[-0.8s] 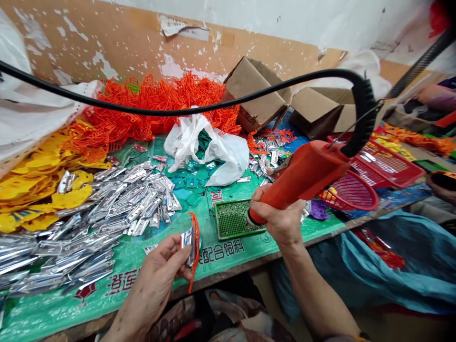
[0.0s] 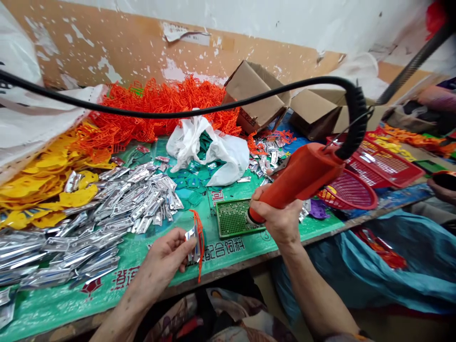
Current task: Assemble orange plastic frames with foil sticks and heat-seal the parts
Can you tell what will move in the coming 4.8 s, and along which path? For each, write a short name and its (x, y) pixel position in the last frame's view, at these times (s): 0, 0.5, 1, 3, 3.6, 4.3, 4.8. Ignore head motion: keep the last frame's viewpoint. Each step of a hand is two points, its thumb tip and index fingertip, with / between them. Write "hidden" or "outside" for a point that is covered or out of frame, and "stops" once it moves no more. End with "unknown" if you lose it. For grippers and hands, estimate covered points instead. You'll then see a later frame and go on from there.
red electric screwdriver: (299, 180) (304, 170) (257, 173) (303, 161) (283, 125) (271, 102) (271, 102)
orange toy car frame with teal window and silver strips: (197, 243) (200, 244) (200, 245) (190, 247) (161, 246) (91, 293) (47, 326)
left hand: (200, 236)/(191, 250) (206, 230)/(197, 242) (204, 232)/(201, 242) (190, 234)/(190, 239) (142, 253)/(154, 241) (65, 312)/(86, 295) (18, 306)/(51, 301)
right hand: (252, 200)/(259, 199) (240, 207)/(248, 195) (199, 225)/(208, 220) (223, 206)/(232, 196) unknown

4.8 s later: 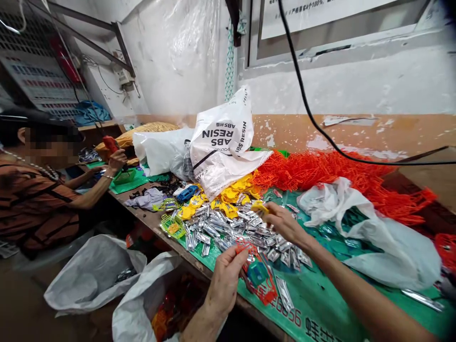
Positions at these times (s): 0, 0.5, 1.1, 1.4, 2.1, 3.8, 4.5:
orange toy car frame with teal window and silver strips: (255, 272) (286, 272) (305, 270) (306, 279) (309, 283) outside outside
yellow toy car hood: (261, 208) (300, 265) (338, 294) (352, 306) (351, 305) (347, 324) (357, 335)
left hand: (252, 251)/(254, 259) (297, 268)/(300, 255) (310, 295)/(327, 280) (332, 314)/(339, 294) (333, 320)/(350, 303) (361, 337)/outside outside
right hand: (268, 218)/(263, 219) (305, 277)/(294, 239) (342, 321)/(332, 265) (349, 341)/(345, 276) (338, 333)/(341, 278) outside outside

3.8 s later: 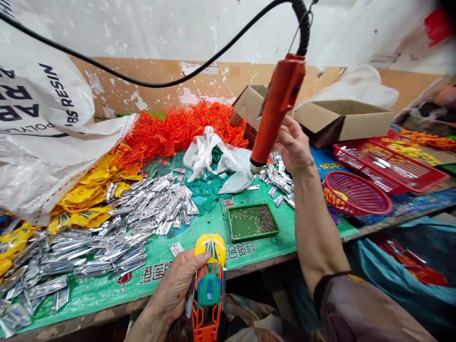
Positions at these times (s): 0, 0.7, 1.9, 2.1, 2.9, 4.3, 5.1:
red electric screwdriver: (278, 109) (283, 157) (269, 171) (266, 173) (270, 179) (249, 166) (229, 171)
orange toy car frame with teal window and silver strips: (208, 296) (218, 286) (216, 275) (215, 273) (210, 275) (214, 280) (213, 284)
yellow toy car hood: (210, 251) (220, 249) (216, 245) (215, 244) (210, 244) stops
left hand: (215, 254)/(215, 262) (223, 250)/(227, 263) (222, 249)/(220, 264) (221, 247)/(218, 264) (215, 245)/(213, 253) (219, 246)/(221, 254) (216, 248)/(218, 256)
right hand: (274, 130)/(275, 117) (262, 188)/(267, 171) (247, 202)/(256, 179) (243, 205)/(251, 181) (242, 210)/(251, 185) (244, 193)/(255, 171) (221, 206)/(233, 174)

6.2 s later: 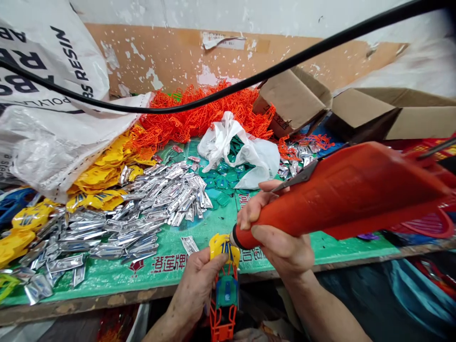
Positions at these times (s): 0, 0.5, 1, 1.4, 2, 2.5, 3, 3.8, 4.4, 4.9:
red electric screwdriver: (338, 195) (355, 189) (339, 196) (335, 197) (337, 203) (361, 183) (339, 200) (339, 201) (334, 206) (363, 195)
orange toy car frame with teal window and silver strips: (225, 294) (226, 279) (230, 279) (229, 279) (229, 278) (229, 280) (224, 281) (227, 283) (227, 282) (228, 287)
yellow toy car hood: (224, 249) (224, 239) (227, 240) (227, 241) (227, 240) (227, 240) (223, 240) (225, 240) (225, 241) (227, 245)
left hand: (232, 251)/(233, 261) (230, 243)/(231, 247) (233, 245)/(236, 247) (232, 245)/(235, 246) (231, 243)/(235, 248) (233, 243)/(235, 249) (227, 242)/(229, 250) (230, 243)/(231, 248) (231, 240)/(231, 248) (232, 247)/(234, 254)
right hand: (250, 226)/(264, 187) (284, 210)/(299, 179) (273, 215)/(284, 194) (271, 214)/(284, 185) (265, 218)/(283, 187) (283, 207)/(297, 178) (259, 227)/(271, 205) (255, 228)/(264, 199) (248, 231)/(264, 191) (280, 219)/(295, 184)

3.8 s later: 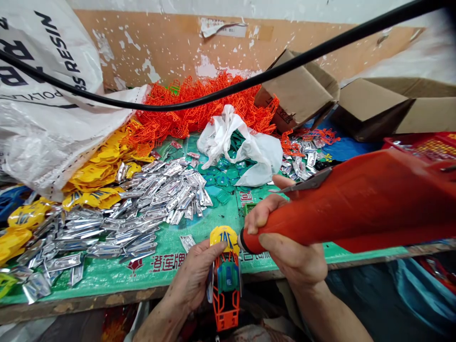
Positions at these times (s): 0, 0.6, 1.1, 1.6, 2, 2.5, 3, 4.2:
red electric screwdriver: (353, 204) (345, 208) (381, 197) (348, 190) (345, 194) (346, 202) (371, 173) (327, 197)
orange toy car frame with teal window and silver strips: (227, 283) (227, 284) (228, 289) (229, 288) (232, 285) (231, 279) (231, 275) (228, 282)
yellow toy car hood: (224, 239) (224, 241) (226, 245) (227, 247) (232, 246) (232, 241) stops
left hand: (229, 242)/(230, 248) (231, 240)/(231, 248) (232, 247)/(234, 254) (232, 252)/(235, 253) (228, 249)/(233, 252) (229, 247)/(228, 245) (233, 242)/(230, 242) (229, 240)/(230, 245)
right hand: (255, 232)/(266, 199) (248, 233)/(266, 191) (284, 222)/(300, 184) (276, 215)/(283, 198) (273, 218)/(279, 202) (266, 219)/(277, 199) (290, 204)/(302, 170) (259, 224)/(272, 178)

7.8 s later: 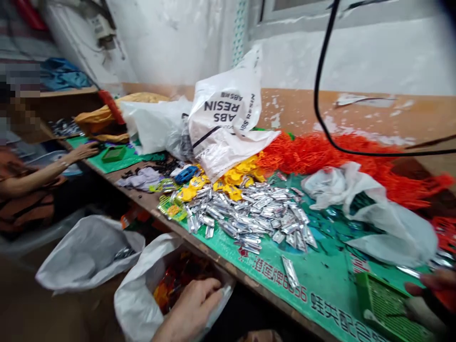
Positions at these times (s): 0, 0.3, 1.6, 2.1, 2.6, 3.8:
orange toy car frame: hidden hidden (291, 178) (294, 210) (354, 300) (342, 285)
teal plastic window piece: hidden hidden hidden hidden (391, 265) (360, 305)
left hand: (221, 294)/(221, 303) (262, 226)/(262, 233) (301, 186)/(300, 177) (297, 206)/(295, 202) (327, 273)/(347, 273) (347, 292)/(349, 284)

